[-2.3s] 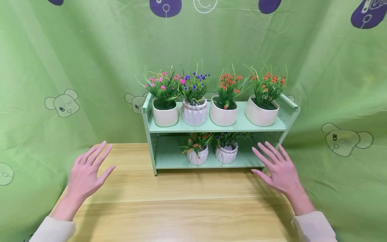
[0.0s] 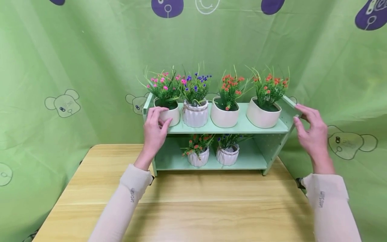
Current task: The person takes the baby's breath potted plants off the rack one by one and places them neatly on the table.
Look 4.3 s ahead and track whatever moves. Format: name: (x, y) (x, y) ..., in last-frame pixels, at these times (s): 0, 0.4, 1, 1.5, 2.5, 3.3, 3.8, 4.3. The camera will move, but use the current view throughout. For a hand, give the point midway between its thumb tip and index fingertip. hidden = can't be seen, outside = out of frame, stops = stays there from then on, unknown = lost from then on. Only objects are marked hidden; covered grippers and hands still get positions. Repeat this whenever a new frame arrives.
pink flowers in smooth white pot: (166, 104) (166, 105) (166, 107) (163, 109) (156, 122) (137, 145) (129, 145) (122, 145)
left hand: (180, 114) (180, 115) (179, 117) (176, 121) (166, 139) (147, 162) (139, 162) (132, 158)

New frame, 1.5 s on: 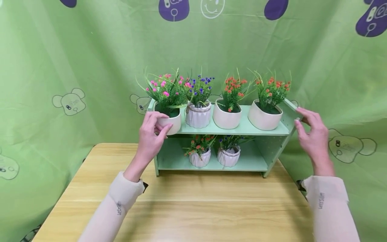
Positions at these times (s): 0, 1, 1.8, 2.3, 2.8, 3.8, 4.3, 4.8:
pink flowers in smooth white pot: (167, 110) (160, 122) (141, 143) (133, 144) (126, 143) (134, 147) (134, 149) (136, 151)
left hand: (180, 121) (170, 139) (151, 161) (142, 160) (135, 156) (143, 156) (143, 157) (144, 159)

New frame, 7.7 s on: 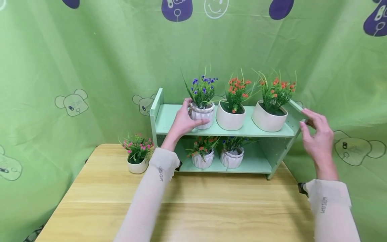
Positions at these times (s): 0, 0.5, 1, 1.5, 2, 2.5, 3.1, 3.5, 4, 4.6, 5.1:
purple flowers in ribbed white pot: (201, 105) (202, 105) (200, 104) (196, 103) (190, 114) (181, 127) (147, 113) (122, 112) (106, 120) (101, 138) (103, 147)
left hand: (210, 110) (209, 110) (208, 109) (204, 109) (198, 122) (187, 138) (157, 123) (135, 119) (120, 127) (114, 143) (115, 151)

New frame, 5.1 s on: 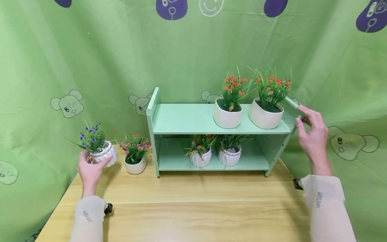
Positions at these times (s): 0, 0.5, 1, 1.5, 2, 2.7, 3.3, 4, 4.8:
purple flowers in ribbed white pot: (100, 148) (104, 152) (107, 153) (110, 153) stops
left hand: (112, 151) (115, 155) (119, 158) (122, 158) (121, 160) (119, 161) (119, 161) (116, 157) (149, 120)

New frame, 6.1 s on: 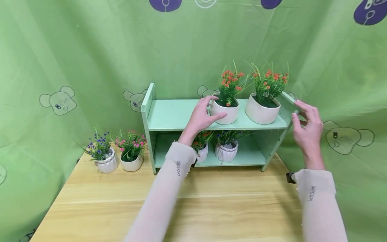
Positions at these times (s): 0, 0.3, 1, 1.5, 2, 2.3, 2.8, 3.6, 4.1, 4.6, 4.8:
orange flowers in smooth white pot: (226, 99) (226, 100) (225, 100) (221, 101) (205, 101) (195, 106) (180, 121) (148, 147) (139, 159) (132, 165) (129, 166)
left hand: (231, 106) (231, 108) (230, 108) (225, 110) (208, 113) (198, 118) (182, 134) (153, 156) (143, 166) (137, 173) (135, 175)

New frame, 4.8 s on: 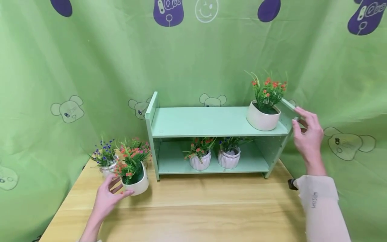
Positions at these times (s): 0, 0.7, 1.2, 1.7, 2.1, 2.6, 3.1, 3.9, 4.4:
orange flowers in smooth white pot: (133, 173) (131, 177) (131, 179) (132, 181) (131, 184) (129, 189) (129, 188) (132, 190) (132, 190)
left hand: (138, 181) (136, 184) (137, 184) (137, 187) (135, 190) (132, 192) (131, 189) (176, 145) (229, 120)

